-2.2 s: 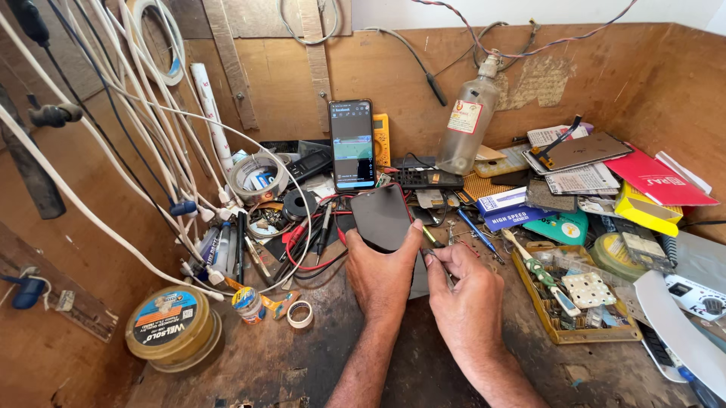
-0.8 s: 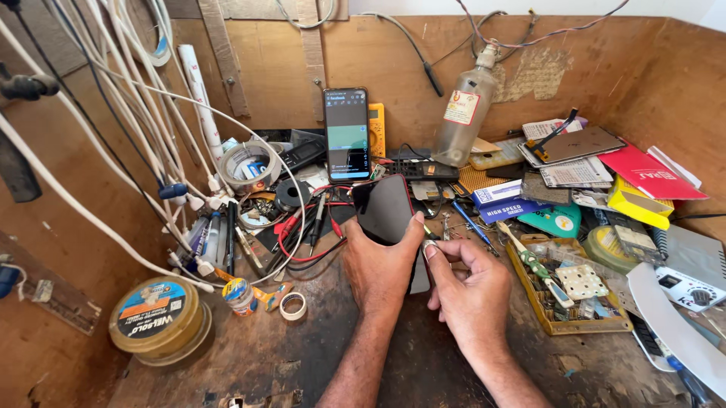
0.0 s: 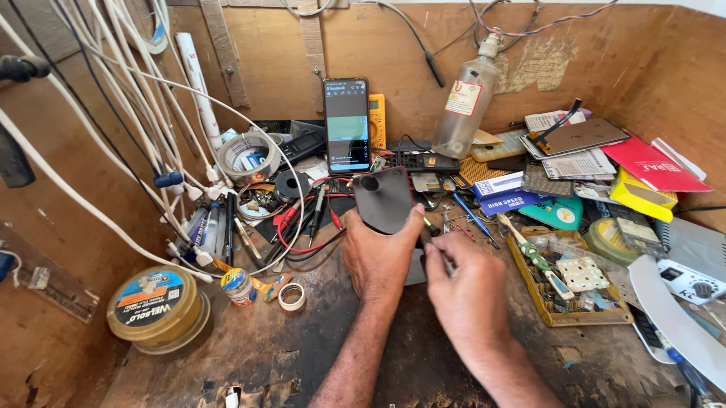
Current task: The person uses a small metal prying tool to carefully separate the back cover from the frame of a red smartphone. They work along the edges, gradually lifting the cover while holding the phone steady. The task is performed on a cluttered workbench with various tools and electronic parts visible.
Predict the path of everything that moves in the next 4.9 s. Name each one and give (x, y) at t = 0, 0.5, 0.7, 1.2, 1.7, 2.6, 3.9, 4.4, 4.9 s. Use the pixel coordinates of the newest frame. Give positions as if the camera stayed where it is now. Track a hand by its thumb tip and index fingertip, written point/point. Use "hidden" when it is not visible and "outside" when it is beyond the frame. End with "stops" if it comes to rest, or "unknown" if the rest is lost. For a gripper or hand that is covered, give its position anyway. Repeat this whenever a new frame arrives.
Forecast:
red smartphone: (390, 220) (392, 219) (389, 223) (399, 216) (415, 220) (386, 242) (395, 244) stops
small metal prying tool: (438, 252) (432, 231) (434, 238) (473, 230) (487, 228) (435, 242) (423, 234) (431, 247) (411, 222)
left hand: (420, 210)/(372, 218) (416, 203)/(373, 207) (397, 203)/(360, 210) (348, 212)/(387, 208) (352, 205)/(406, 211) (379, 195)/(355, 194) (389, 198)/(362, 197) stops
right hand: (428, 247)/(429, 249) (433, 234)/(430, 236) (435, 237)/(434, 238) (445, 239)/(456, 230) (459, 233)/(469, 221) (433, 241)/(428, 234) (424, 242)/(425, 237) (430, 250)/(430, 252) (410, 225)/(415, 227)

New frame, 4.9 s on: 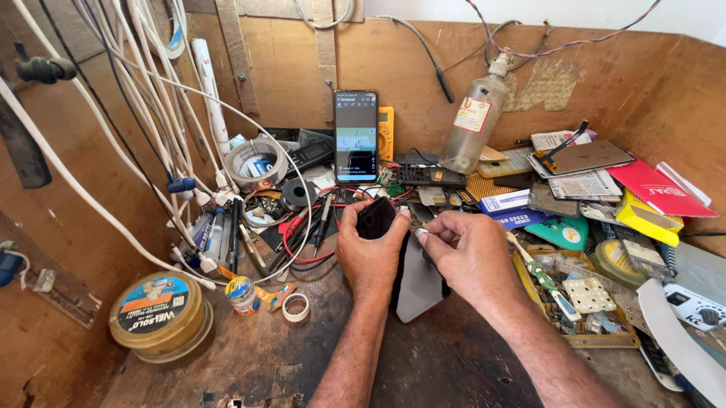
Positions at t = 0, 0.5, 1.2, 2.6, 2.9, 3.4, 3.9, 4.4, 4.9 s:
red smartphone: (405, 258) (404, 258) (408, 256) (394, 243) stops
small metal prying tool: (423, 235) (432, 244) (468, 271) (454, 261) (442, 261) (453, 270) (451, 266) (459, 274) (460, 278)
left hand: (404, 211)/(376, 209) (401, 211)/(373, 211) (405, 207)/(378, 208) (399, 203)/(355, 193) (397, 204)/(357, 194) (395, 206)/(358, 194) (390, 206)/(362, 191) (397, 206)/(365, 191) (397, 205)/(365, 193)
right hand: (422, 237)/(426, 240) (431, 246)/(432, 247) (466, 246)/(454, 244) (454, 257)/(448, 250) (443, 264)/(441, 253) (437, 266)/(438, 250) (451, 272)/(449, 258) stops

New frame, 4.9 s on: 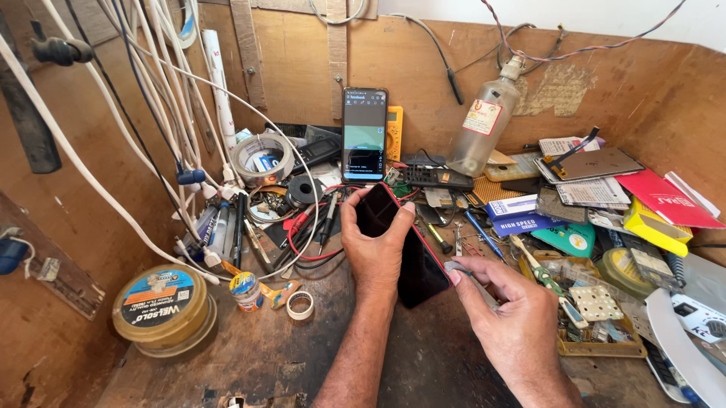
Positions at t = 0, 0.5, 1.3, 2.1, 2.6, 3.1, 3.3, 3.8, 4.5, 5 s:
small metal prying tool: (471, 282) (471, 280) (461, 283) (441, 254) (447, 260) hidden hidden hidden (429, 229) (455, 261)
left hand: (409, 206)/(376, 193) (411, 207)/(376, 193) (411, 206)/(374, 193) (408, 205)/(368, 195) (409, 207)/(369, 196) (372, 200)/(367, 194) (361, 206)/(370, 196) stops
right hand: (460, 278)/(460, 262) (458, 277)/(457, 262) (454, 280)/(453, 267) (440, 261)/(442, 253) (443, 255)/(442, 246) (435, 237)/(434, 232) (432, 246)/(432, 240) (429, 235)/(431, 229) (429, 231)/(432, 233) (455, 264)/(456, 258)

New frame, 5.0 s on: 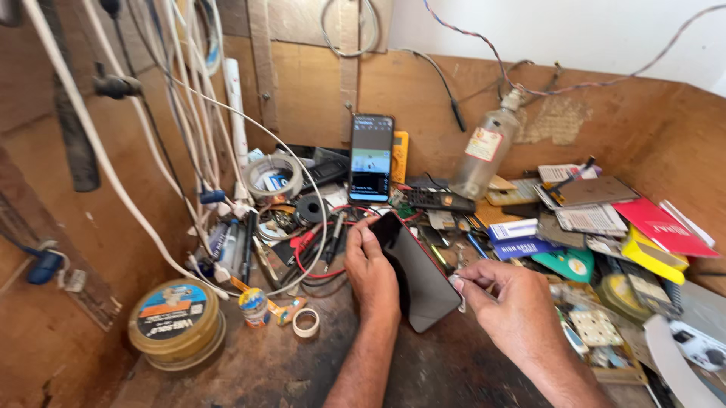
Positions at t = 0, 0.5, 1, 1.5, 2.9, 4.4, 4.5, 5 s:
red smartphone: (414, 271) (420, 269) (424, 271) (420, 274) (427, 247) (405, 243) (406, 244) (452, 258)
small metal prying tool: (458, 280) (479, 299) (482, 300) (477, 311) (454, 288) (457, 286) (457, 286) (476, 279)
left hand: (365, 229)/(377, 220) (364, 227)/(378, 222) (365, 229)/(378, 225) (364, 231)/(374, 226) (439, 236)/(378, 226) (421, 232)/(364, 236) (423, 234)/(369, 235) (468, 274)/(403, 234)
right hand: (458, 283)/(459, 277) (471, 298)/(470, 286) (469, 295)/(469, 287) (467, 295)/(466, 298) (443, 287)/(447, 290) (451, 281)/(457, 280) (452, 283)/(458, 280) (462, 274)/(476, 259)

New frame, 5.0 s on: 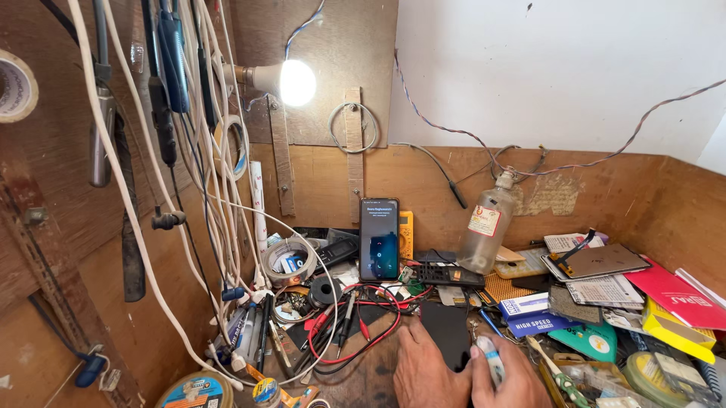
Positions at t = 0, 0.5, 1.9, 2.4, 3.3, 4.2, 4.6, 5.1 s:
small metal prying tool: (491, 358) (475, 340) (478, 342) (477, 342) hidden hidden hidden (485, 350)
black smartphone with lit screen: (380, 239) (380, 239) (380, 239) (385, 233) (413, 317) (438, 313) (436, 318) (382, 289)
left hand: (479, 354)/(413, 313) (438, 332)/(413, 310) (385, 276)/(371, 265) (410, 258)/(360, 233) (436, 308)/(431, 308) (407, 313)/(424, 296) (402, 315)/(415, 293) (360, 281)/(365, 279)
right hand: (476, 353)/(489, 336) (481, 336)/(492, 322) (487, 330)/(501, 319) (485, 333)/(500, 319) (490, 330)/(461, 321) (496, 329)/(465, 325) (517, 326)/(488, 317) (514, 325)/(488, 318)

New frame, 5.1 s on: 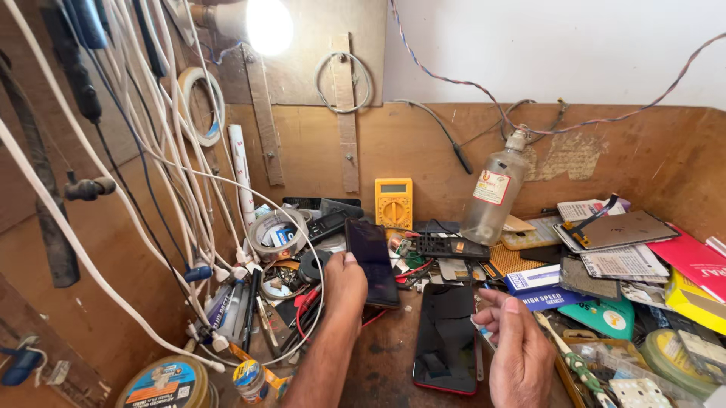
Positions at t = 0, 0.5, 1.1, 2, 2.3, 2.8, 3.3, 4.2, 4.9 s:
red smartphone: (447, 337) (447, 337) (447, 337) (426, 293) stops
small metal prying tool: (483, 329) (486, 333) (482, 326) (483, 342) (482, 351) (496, 338) (488, 343) (499, 340) (509, 329)
left hand: (348, 255)/(354, 253) (372, 268)/(347, 249) (482, 341)/(410, 298) (449, 289)/(413, 272) (446, 286)/(418, 270) (447, 284)/(428, 269) (453, 285)/(424, 272) (449, 284)/(423, 271) (444, 282)/(426, 269)
right hand: (517, 302)/(487, 294) (520, 303)/(494, 294) (496, 320)/(500, 315) (469, 336)/(486, 328) (460, 352)/(485, 339) (482, 336)/(500, 337) (476, 345)/(495, 336) (485, 339)/(509, 337) (494, 319)/(511, 329)

